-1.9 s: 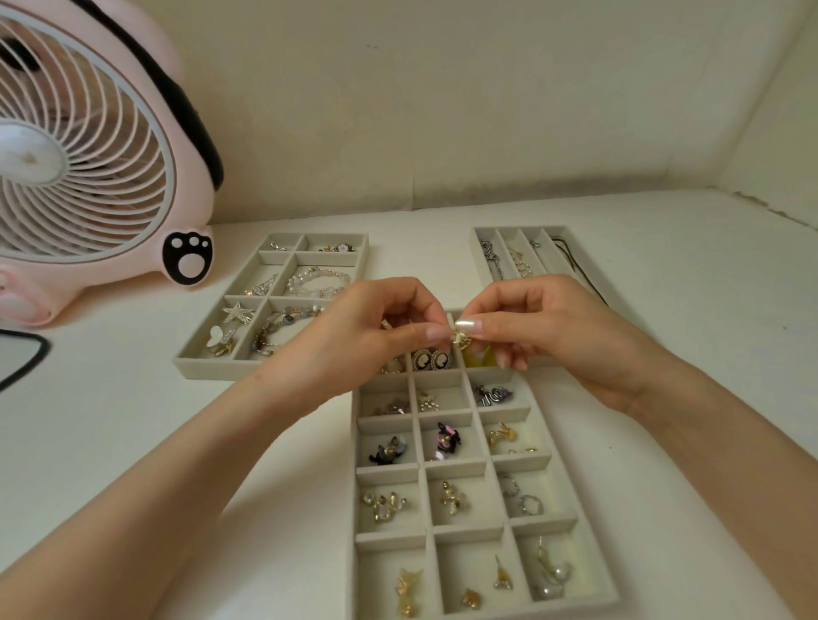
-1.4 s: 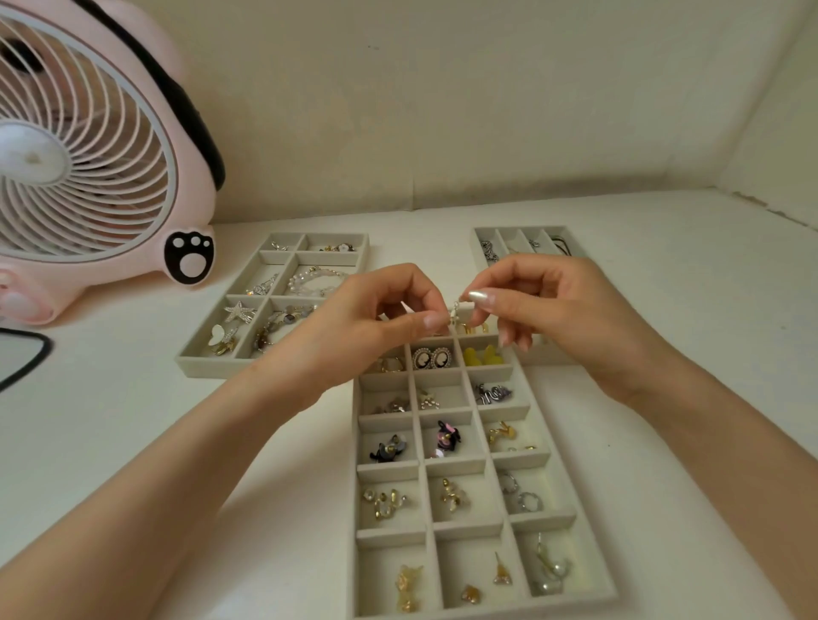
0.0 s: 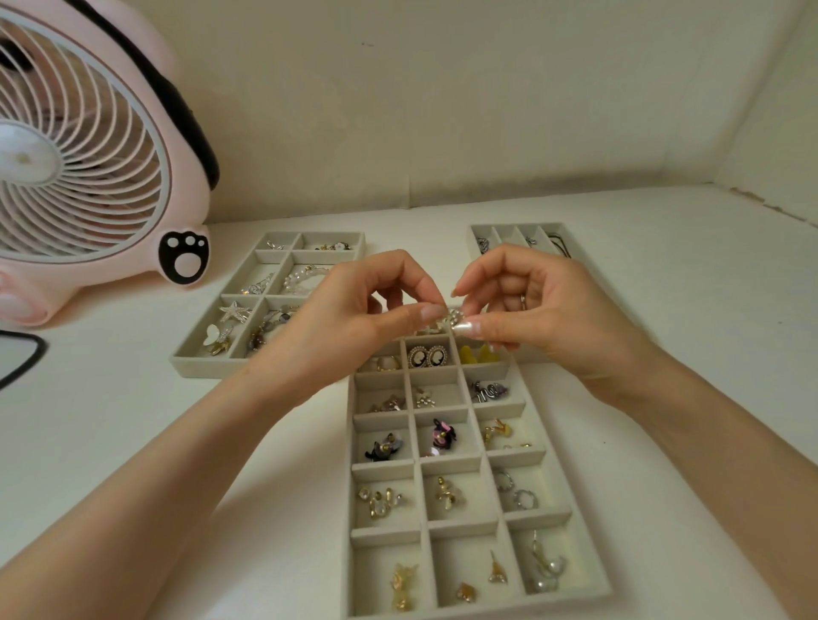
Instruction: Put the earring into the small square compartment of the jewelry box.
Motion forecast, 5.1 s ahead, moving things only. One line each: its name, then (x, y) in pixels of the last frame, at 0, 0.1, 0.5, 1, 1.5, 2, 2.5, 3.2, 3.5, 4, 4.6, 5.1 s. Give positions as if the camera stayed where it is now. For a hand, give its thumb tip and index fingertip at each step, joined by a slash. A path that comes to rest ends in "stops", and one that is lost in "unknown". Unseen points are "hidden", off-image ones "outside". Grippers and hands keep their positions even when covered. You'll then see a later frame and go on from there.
gold rhinestone earring: (454, 316) (454, 315) (457, 308) (451, 319) (448, 333) (447, 341) (440, 346) (436, 398) stops
pink star earring: (394, 403) (394, 403) (394, 403) (394, 403) (394, 403) (394, 403) (394, 403) (394, 403) (394, 403) (394, 403) (388, 367) (382, 336)
left hand: (445, 311)/(442, 310) (446, 311)/(444, 309) (451, 323)/(456, 294) (445, 319)/(447, 316) (447, 317)/(447, 334) (451, 323)/(447, 341) (437, 302)/(442, 329) (415, 270)/(420, 273) (414, 270)/(421, 271) (413, 274)/(420, 279) (393, 270)/(394, 279) (401, 363)/(405, 314)
right hand: (453, 333)/(454, 297) (450, 339)/(451, 304) (457, 323)/(469, 296) (449, 338)/(463, 312) (447, 323)/(450, 310) (452, 339)/(452, 327) (450, 351)/(451, 347) (435, 393)/(441, 396) (439, 377)/(438, 392) (444, 376)/(430, 384) (370, 399)/(365, 397) (377, 339)/(375, 332)

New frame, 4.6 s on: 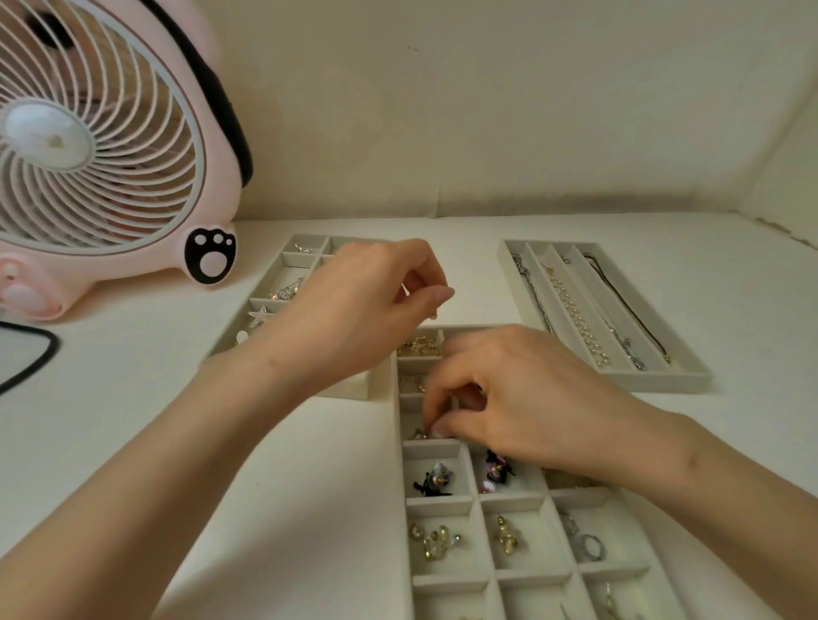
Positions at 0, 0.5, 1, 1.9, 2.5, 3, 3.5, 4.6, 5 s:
pink star earring: (437, 390) (435, 356) (404, 339) (412, 389) (417, 425) stops
pink star earring: (419, 435) (419, 435) (420, 435) (465, 342) (468, 336) (453, 362) (441, 416) (440, 422) (435, 423)
left hand: (449, 287)/(448, 296) (454, 386)/(459, 334) (411, 326)/(420, 329) (439, 418)/(438, 412) (407, 313)/(400, 325) (409, 316)/(406, 329) (406, 306)/(416, 309) (410, 307)/(420, 312) (414, 308)/(421, 315)
right hand: (419, 423)/(413, 421) (431, 360)/(430, 353) (412, 434)/(401, 430) (470, 341)/(464, 339) (474, 354)/(447, 333) (462, 379)/(446, 360) (427, 423)/(423, 413) (428, 388)/(432, 394) (433, 424)/(431, 417)

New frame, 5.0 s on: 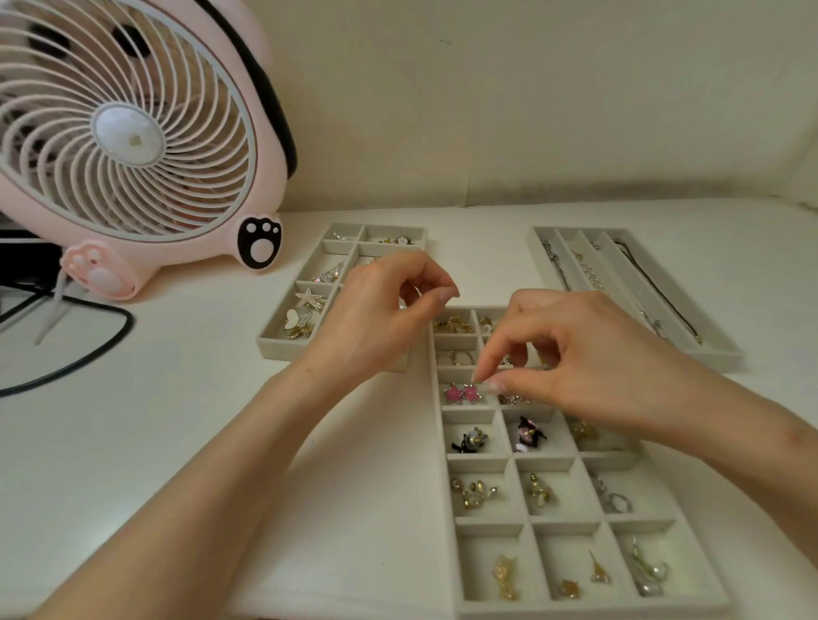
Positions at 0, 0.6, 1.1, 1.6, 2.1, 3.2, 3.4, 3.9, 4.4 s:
pink star earring: (470, 392) (470, 390) (478, 370) (482, 354) (467, 388) (473, 393) (475, 394) hidden hidden
right hand: (470, 390)/(468, 383) (458, 359)/(459, 362) (469, 364)/(484, 370) (480, 362)/(463, 349) (464, 384)/(459, 390) (454, 382)/(459, 388) (457, 376)/(457, 378) (460, 446)/(453, 428) (456, 432)/(462, 424)

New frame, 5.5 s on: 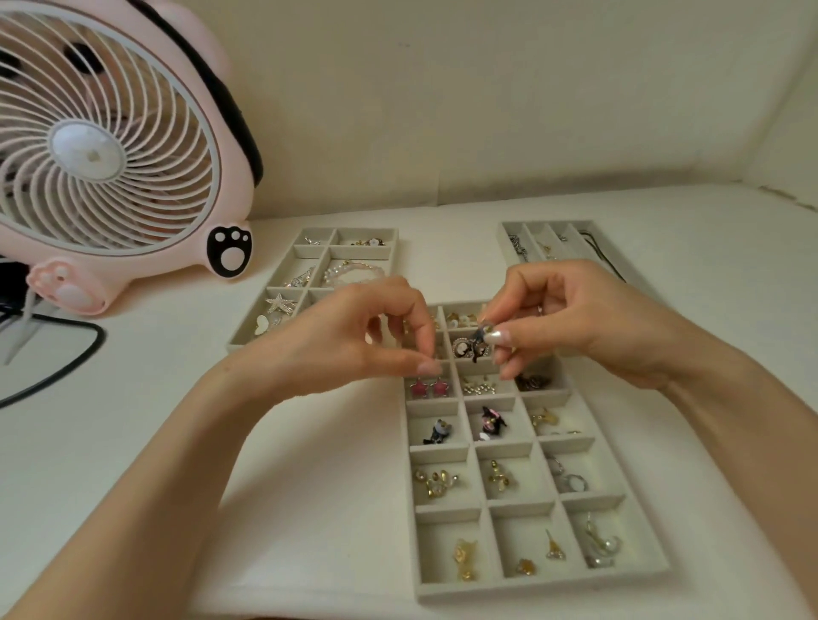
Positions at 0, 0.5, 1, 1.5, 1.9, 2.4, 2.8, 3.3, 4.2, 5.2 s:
black cat earring: (479, 341) (490, 319) (476, 334) (469, 348) (478, 339) (481, 341) (479, 342) (478, 341) (463, 346) (453, 458)
black cat earring: (437, 432) (434, 436) (438, 368) (427, 345) (421, 345) (434, 389) (437, 434) (429, 436) (424, 438) (425, 430)
left hand: (454, 379)/(436, 357) (456, 431)/(459, 415) (456, 358)/(446, 349) (435, 331)/(440, 324) (440, 335)/(426, 326) (440, 379)/(452, 375) (447, 417)/(453, 409) (438, 429)/(442, 424) (440, 422)/(443, 417) (409, 326)/(404, 333)
right hand: (494, 353)/(490, 338) (493, 319)/(473, 308) (481, 334)/(467, 319) (473, 351)/(466, 340) (476, 326)/(469, 319) (478, 327)/(467, 317) (471, 330)/(467, 321) (468, 329)/(466, 321) (468, 351)/(455, 335) (444, 456)/(439, 445)

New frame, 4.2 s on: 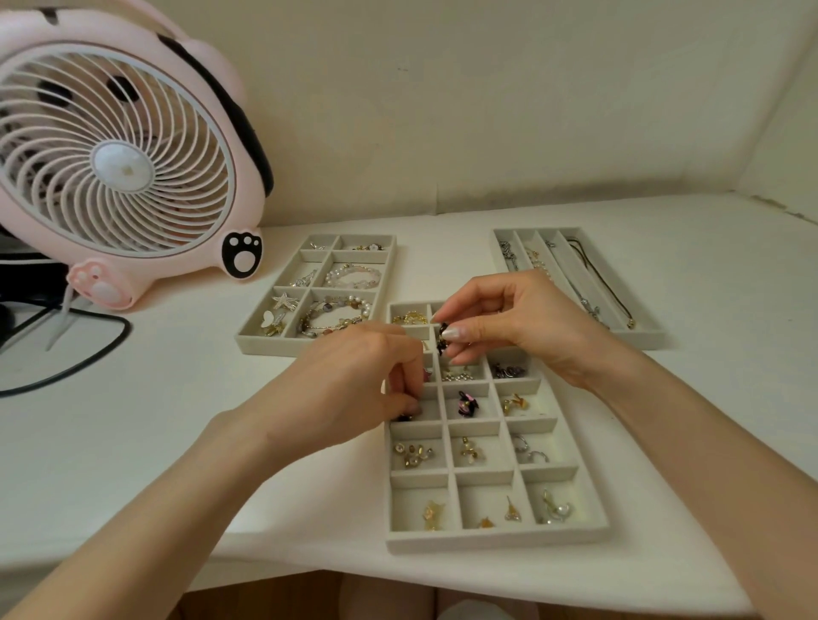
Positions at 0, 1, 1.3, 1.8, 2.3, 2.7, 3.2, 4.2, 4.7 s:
black cat earring: (442, 337) (418, 428) (418, 424) (416, 418) (427, 417) (416, 416) (418, 411) (408, 411) (409, 408)
left hand: (421, 405)/(421, 398) (395, 319)/(391, 325) (396, 320)/(394, 324) (396, 323)/(393, 327) (417, 392)/(416, 384) (417, 398)/(415, 398) (411, 372)/(405, 392) (403, 354)/(412, 397) (400, 352)/(408, 391)
right hand: (447, 341)/(436, 327) (417, 428)/(412, 418) (400, 420)/(401, 413) (409, 411)/(411, 407) (436, 410)/(428, 405) (415, 409)/(411, 403) (405, 405)/(407, 402) (408, 403)/(399, 399) (408, 395)/(414, 403)

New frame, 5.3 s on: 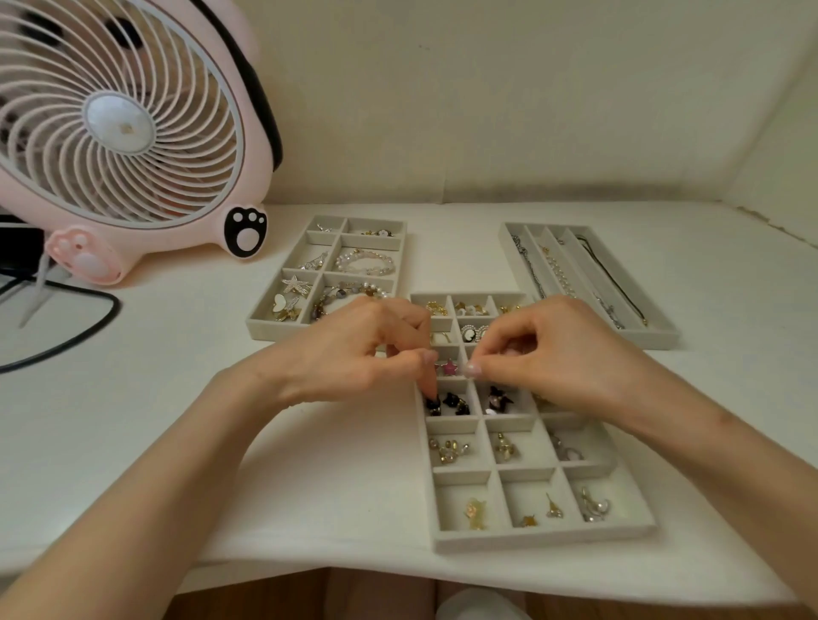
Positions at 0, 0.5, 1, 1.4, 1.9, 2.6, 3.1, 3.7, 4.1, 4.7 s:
left hand: (449, 354)/(452, 396) (456, 364)/(460, 399) (450, 359)/(450, 393) (464, 405)/(452, 390) (456, 400)/(444, 398) (449, 383)/(430, 389) (445, 365)/(435, 366) (432, 348)/(413, 357) (437, 357)/(417, 364) (399, 341)/(421, 332)
right hand: (452, 364)/(464, 373) (451, 349)/(439, 382) (445, 386)/(448, 391) (454, 369)/(448, 372) (454, 379)/(456, 379) (483, 367)/(487, 373) (479, 374)/(469, 384) (438, 375)/(443, 375) (436, 373)/(459, 381) (423, 395)/(412, 392)

